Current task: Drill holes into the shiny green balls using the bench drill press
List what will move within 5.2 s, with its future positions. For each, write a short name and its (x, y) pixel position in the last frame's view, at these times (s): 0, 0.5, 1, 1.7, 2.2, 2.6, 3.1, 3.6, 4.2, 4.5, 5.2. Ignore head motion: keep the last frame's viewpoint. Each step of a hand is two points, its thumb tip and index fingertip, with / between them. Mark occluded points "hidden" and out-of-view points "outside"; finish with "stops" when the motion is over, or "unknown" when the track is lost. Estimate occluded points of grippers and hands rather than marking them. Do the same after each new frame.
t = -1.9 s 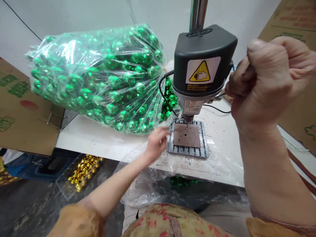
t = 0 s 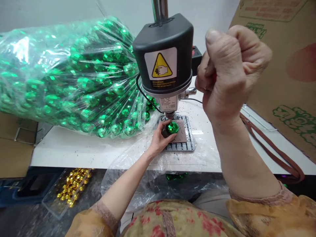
drill press feed lever: (200, 87) (198, 92) (195, 97) (195, 98) (196, 95) (198, 88) (197, 89) (197, 87) (198, 88) stops
shiny green ball: (172, 128) (173, 128) (173, 128) (173, 128) (173, 128) (170, 146) hidden hidden hidden hidden hidden
shiny green ball: hidden hidden hidden hidden hidden hidden hidden hidden (157, 122) (164, 124) (171, 127)
left hand: (176, 134)/(170, 122) (177, 134)/(170, 123) (177, 134)/(170, 123) (177, 135)/(170, 123) (177, 134)/(171, 123) (175, 156)/(173, 147) (170, 192)/(177, 187) (151, 114)/(152, 112) (154, 119)/(150, 117) (167, 126)/(157, 121) (176, 133)/(168, 123)
right hand: (208, 24)/(220, 75) (209, 60)/(222, 98) (209, 93)/(217, 117) (200, 108)/(214, 125) (207, 74)/(219, 106) (206, 39)/(220, 73) (205, 32)/(215, 79) (205, 47)/(215, 81) (207, 46)/(217, 83) (206, 44)/(218, 85) (215, 30)/(220, 85)

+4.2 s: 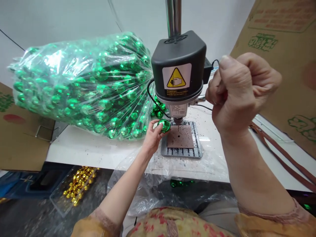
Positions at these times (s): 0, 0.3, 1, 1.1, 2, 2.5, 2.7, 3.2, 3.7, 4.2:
drill press feed lever: (209, 96) (210, 97) (212, 96) (212, 97) (208, 101) (207, 104) (207, 105) (206, 105) (210, 97) (209, 97)
shiny green ball: (164, 126) (172, 129) (178, 131) (178, 132) (180, 133) (180, 133) (180, 133) (180, 133) (176, 137) hidden
left hand: (162, 123)/(158, 121) (175, 130)/(164, 125) (183, 138)/(175, 128) (183, 137)/(175, 128) (185, 138)/(177, 128) (185, 138)/(177, 128) (185, 138)/(177, 128) (185, 139)/(177, 128) (180, 142)/(174, 134) (178, 192)/(188, 196)
right hand: (219, 60)/(228, 93) (218, 59)/(229, 94) (228, 50)/(231, 95) (225, 53)/(231, 95) (220, 94)/(225, 122) (211, 109)/(222, 130) (211, 112)/(225, 131) (206, 121)/(223, 136) (214, 55)/(229, 89) (215, 62)/(228, 94)

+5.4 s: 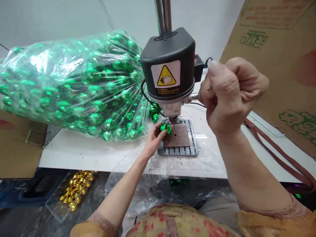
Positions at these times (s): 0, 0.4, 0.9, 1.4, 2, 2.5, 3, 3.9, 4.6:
drill press feed lever: (201, 96) (203, 96) (202, 97) (200, 100) (199, 103) (199, 103) (201, 96) stops
shiny green ball: (165, 129) (172, 130) (175, 132) (176, 132) (176, 132) (176, 132) hidden hidden hidden
shiny green ball: (156, 117) (156, 117) (156, 117) (156, 117) (156, 117) (156, 117) (156, 117) (156, 115) (169, 132)
left hand: (166, 129)/(163, 123) (176, 134)/(171, 124) (180, 137)/(174, 125) stops
right hand: (209, 63)/(219, 97) (211, 62)/(221, 97) (208, 75)/(222, 106) (207, 98)/(217, 123) (202, 111)/(218, 129) (202, 107)/(216, 127) (206, 60)/(222, 93) (210, 63)/(219, 97) (209, 65)/(218, 98)

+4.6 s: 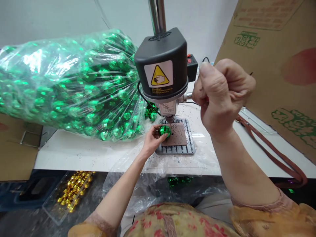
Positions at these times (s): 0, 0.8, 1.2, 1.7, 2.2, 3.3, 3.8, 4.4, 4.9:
drill press feed lever: (196, 95) (196, 95) (194, 99) (193, 100) (194, 102) (196, 95) stops
shiny green ball: (165, 131) (173, 131) (172, 131) (172, 131) (172, 131) (176, 171) hidden hidden hidden
shiny green ball: hidden hidden hidden hidden hidden hidden hidden (154, 116) (162, 133)
left hand: (168, 133)/(163, 126) (178, 135)/(171, 125) (178, 135)/(171, 124) (178, 135)/(172, 125) (178, 136)/(172, 125) (179, 181)/(183, 177) (166, 170)/(172, 169) (156, 119)/(154, 112) (163, 133)/(159, 126)
right hand: (200, 65)/(210, 97) (201, 61)/(214, 96) (201, 87)/(211, 114) (200, 99)/(211, 121) (197, 110)/(209, 127) (196, 48)/(217, 86) (197, 50)/(211, 87) (199, 55)/(208, 89) (200, 57)/(210, 91)

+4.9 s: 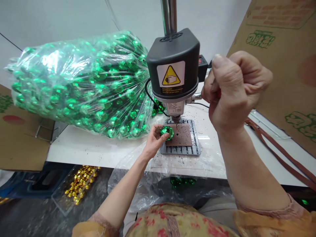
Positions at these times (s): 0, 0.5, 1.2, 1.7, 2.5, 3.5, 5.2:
drill press feed lever: (205, 95) (207, 95) (209, 94) (207, 94) (203, 100) (203, 102) (203, 96)
shiny green ball: (167, 133) (169, 129) (176, 129) (178, 131) (178, 132) (179, 132) hidden
left hand: (168, 133)/(164, 125) (172, 130)/(166, 124) (180, 133)/(173, 123) (183, 136)/(177, 125) stops
right hand: (213, 57)/(221, 92) (219, 51)/(221, 92) (224, 50)/(223, 92) (223, 53)/(222, 93) (211, 95)/(219, 120) (203, 113)/(218, 130) (213, 71)/(223, 102)

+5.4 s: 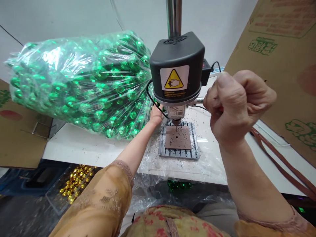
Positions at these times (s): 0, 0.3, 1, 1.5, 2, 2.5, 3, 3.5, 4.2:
drill press feed lever: (207, 101) (207, 101) (209, 103) (208, 103) (207, 105) (205, 107) (204, 109) (208, 100) (208, 101)
shiny green ball: hidden (156, 116) (172, 130) (177, 133) (178, 134) (178, 134) (178, 134) (174, 141) hidden
left hand: (167, 109)/(164, 104) (162, 117)/(157, 111) (174, 132)/(170, 124) (181, 140)/(176, 128) (181, 140)/(176, 129) (181, 140)/(176, 128) (181, 140)/(176, 128) (179, 150)/(175, 139) (159, 120)/(163, 118)
right hand: (216, 78)/(227, 108) (216, 79)/(225, 109) (222, 78)/(222, 106) (221, 77)/(224, 108) (217, 97)/(224, 124) (210, 110)/(220, 132) (201, 122)/(219, 139) (213, 74)/(224, 106) (216, 78)/(226, 109)

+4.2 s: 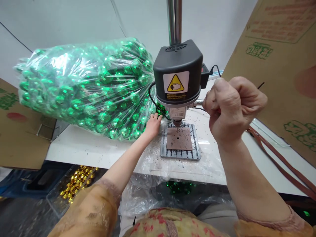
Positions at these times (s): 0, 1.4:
left hand: (161, 121)/(164, 119) (181, 139)/(176, 128)
right hand: (213, 82)/(223, 109) (216, 88)/(221, 111)

